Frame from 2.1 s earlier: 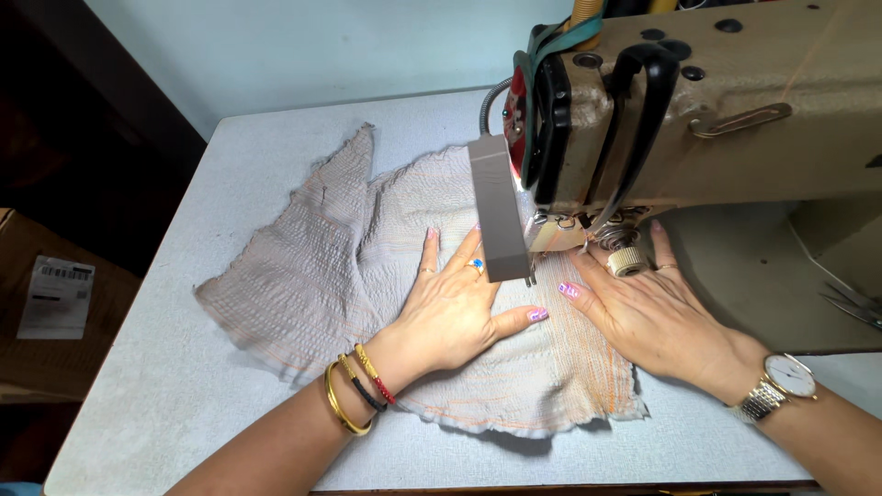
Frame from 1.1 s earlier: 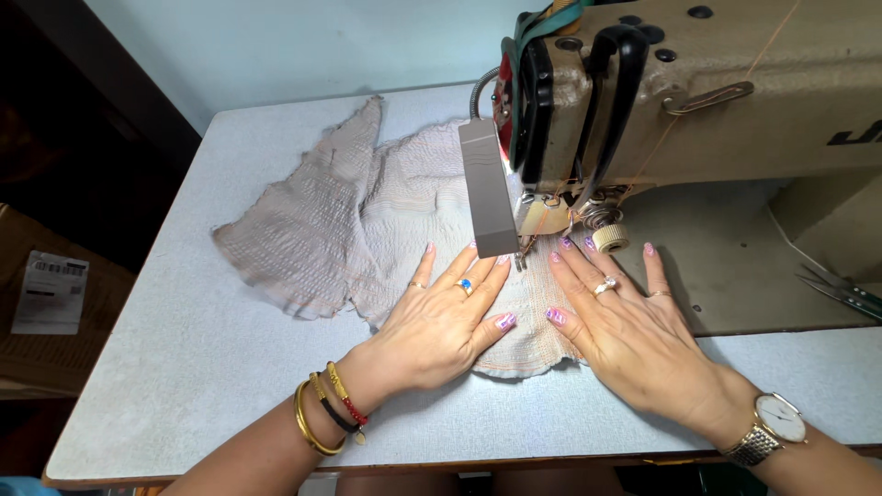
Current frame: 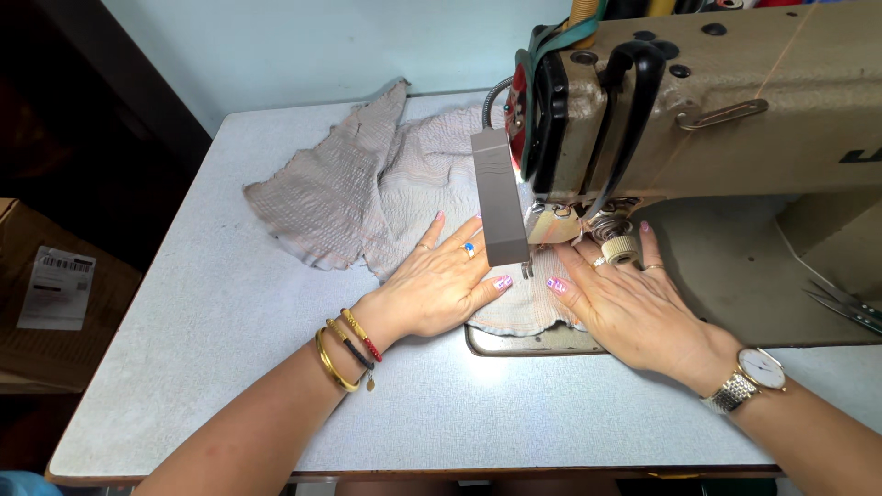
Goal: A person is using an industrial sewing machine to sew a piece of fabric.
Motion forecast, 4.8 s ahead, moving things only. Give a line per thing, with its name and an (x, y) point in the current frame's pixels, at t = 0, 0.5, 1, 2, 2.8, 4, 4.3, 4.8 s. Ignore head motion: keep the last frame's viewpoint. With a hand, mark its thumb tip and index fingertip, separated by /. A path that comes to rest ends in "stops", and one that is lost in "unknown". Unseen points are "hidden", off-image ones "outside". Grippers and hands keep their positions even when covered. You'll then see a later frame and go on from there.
grey crinkled fabric piece: (407, 209) (409, 189) (409, 172) (407, 162) (371, 206) (605, 402) (573, 424) (579, 435)
left hand: (507, 284)/(520, 231) (514, 256)/(523, 214) (508, 229)/(518, 198) (507, 223)/(514, 191) (486, 254)/(456, 213) (502, 316)/(512, 281) (534, 359)/(517, 287) (549, 361)/(519, 275)
right hand: (560, 295)/(555, 239) (544, 262)/(544, 235) (538, 233)/(561, 239) (537, 230)/(561, 226) (523, 316)/(537, 318) (686, 305)/(691, 324) (575, 339)/(583, 274) (550, 347)/(555, 278)

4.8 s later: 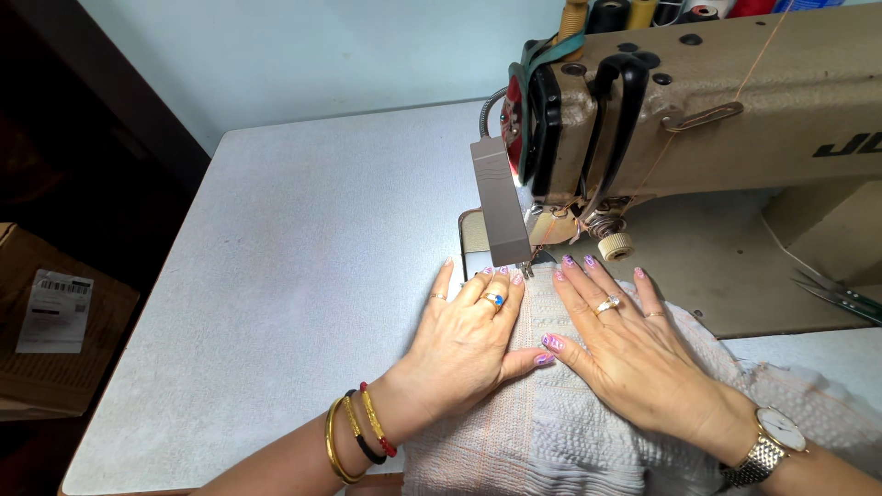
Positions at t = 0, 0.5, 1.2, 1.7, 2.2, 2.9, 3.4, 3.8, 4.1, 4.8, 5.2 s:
grey crinkled fabric piece: (586, 427) (590, 425) (602, 411) (614, 394) (623, 369) (617, 424) (606, 414) (604, 408) (610, 400) (615, 371) (625, 350)
left hand: (553, 357)/(520, 276) (556, 361)/(519, 278) (549, 340)/(513, 265) (548, 307)/(514, 248) (548, 278)/(516, 233) (550, 331)/(520, 269) (550, 343)/(515, 268) (550, 342)/(511, 266) (549, 329)/(510, 261) (546, 286)/(516, 225) (560, 280)/(529, 220)
right hand: (554, 345)/(555, 277) (555, 346)/(554, 277) (555, 329)/(555, 265) (553, 297)/(546, 245) (541, 258)/(542, 235) (562, 327)/(565, 273) (570, 323)/(564, 271) (569, 320)/(563, 268) (566, 306)/(561, 256) (561, 267)/(560, 245) (548, 251)/(567, 250)

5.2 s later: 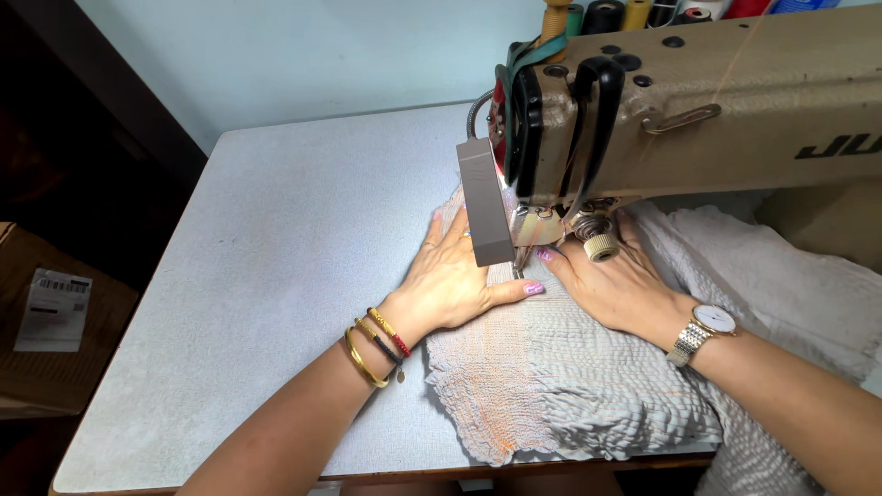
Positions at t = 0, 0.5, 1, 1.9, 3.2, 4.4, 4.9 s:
grey crinkled fabric piece: (613, 351) (670, 301) (667, 291) (664, 264) (635, 260) (650, 236) (654, 231)
left hand: (547, 281)/(518, 222) (536, 355)/(501, 273) (543, 356)/(500, 267) (536, 311)/(520, 227) (511, 328)/(502, 263) (507, 283)/(502, 212) (492, 223)/(493, 200)
right hand: (537, 252)/(558, 252) (558, 352)/(548, 288) (559, 337)/(548, 276) (551, 285)/(540, 242) (534, 382)/(536, 290) (531, 310)/(531, 240) (517, 298)/(533, 240)

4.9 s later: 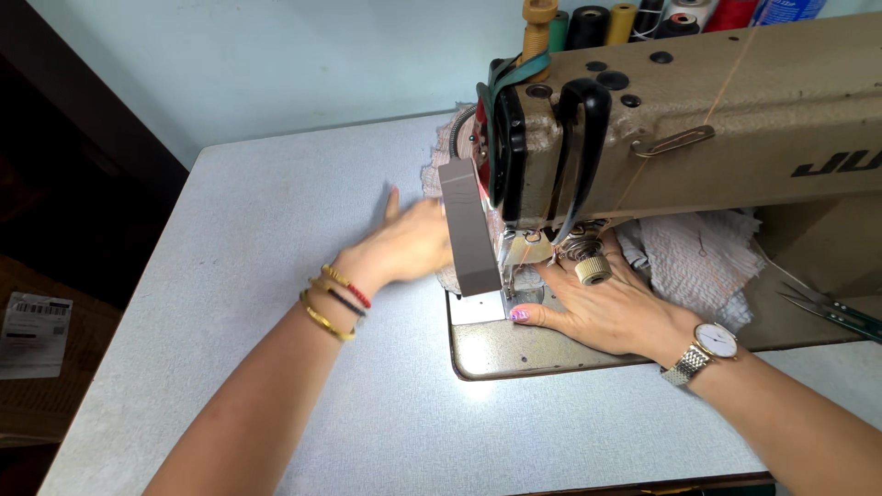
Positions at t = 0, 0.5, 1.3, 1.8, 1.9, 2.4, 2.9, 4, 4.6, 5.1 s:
grey crinkled fabric piece: (648, 245) (542, 257) (372, 354) (389, 393) (391, 394) (386, 378) (383, 344) (381, 346) (375, 333) (379, 312)
left hand: (481, 239)/(481, 214) (460, 245)/(443, 222) (522, 413)/(484, 296) (577, 400)/(489, 297) (576, 400)/(489, 294) (564, 368)/(483, 258) (549, 332)/(495, 241) (510, 357)/(496, 300) (494, 327)/(491, 283) (491, 298)/(492, 256)
right hand: (508, 319)/(523, 255) (537, 315)/(531, 306) (564, 318)/(560, 292) (575, 299)/(567, 267) (576, 297)/(568, 264) (563, 310)/(559, 302) (559, 315)/(551, 280) (544, 367)/(548, 296) (541, 338)/(542, 274) (541, 307)/(542, 264)

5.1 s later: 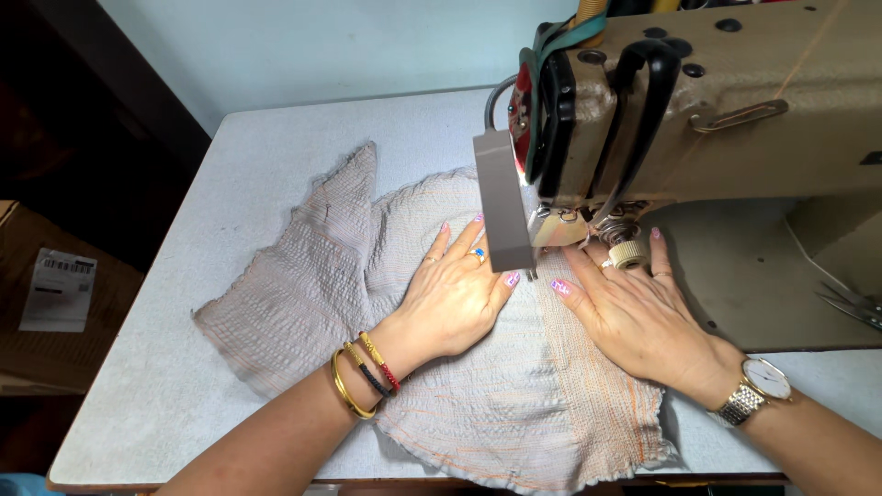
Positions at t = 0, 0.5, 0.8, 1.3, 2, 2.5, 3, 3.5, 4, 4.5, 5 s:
grey crinkled fabric piece: (397, 287) (397, 258) (396, 241) (406, 255) (406, 245) (410, 219) (413, 196) (413, 180) (409, 165) (364, 199) (386, 371)
left hand: (513, 279)/(516, 237) (514, 250)/(522, 218) (506, 234)/(514, 213) (521, 330)/(517, 275) (508, 312)/(517, 260) (503, 280)/(521, 235) (504, 253)/(524, 215) (501, 229)/(517, 199) (501, 219)/(509, 183) (456, 239)/(415, 207) (461, 334)/(415, 317)
right hand: (563, 292)/(566, 249) (552, 258)/(564, 234) (553, 252)/(561, 230) (567, 334)/(557, 270) (571, 324)/(557, 261) (567, 291)/(556, 238) (564, 272)/(551, 231) (539, 223)/(541, 211) (550, 222)/(555, 204) (559, 249)/(573, 228) (524, 360)/(567, 290)

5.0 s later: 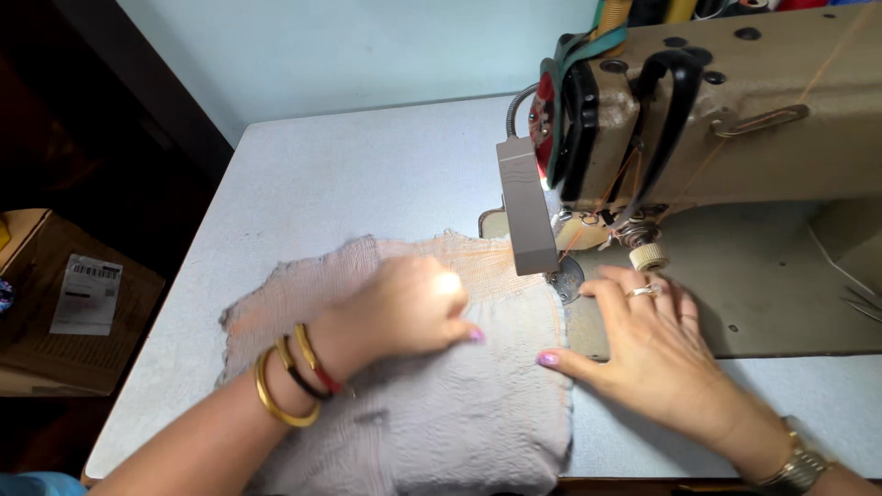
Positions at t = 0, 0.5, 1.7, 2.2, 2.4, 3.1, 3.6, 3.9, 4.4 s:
grey crinkled fabric piece: (407, 372) (508, 409) (612, 442) (627, 418) (628, 405) (638, 371) (622, 402) (617, 401) (626, 389)
left hand: (480, 337)/(435, 320) (507, 387)/(526, 293) (600, 396)/(530, 294) (593, 359)/(530, 259) (586, 339)/(531, 245) (574, 289)/(552, 211) (570, 344)/(525, 267) (574, 368)/(519, 277) (572, 337)/(524, 251)
right hand: (543, 362)/(584, 294) (572, 366)/(584, 286) (600, 384)/(578, 308) (604, 349)/(579, 282) (602, 330)/(577, 268) (596, 279)/(573, 255) (585, 318)/(589, 260) (590, 340)/(583, 279) (589, 307)/(580, 254)

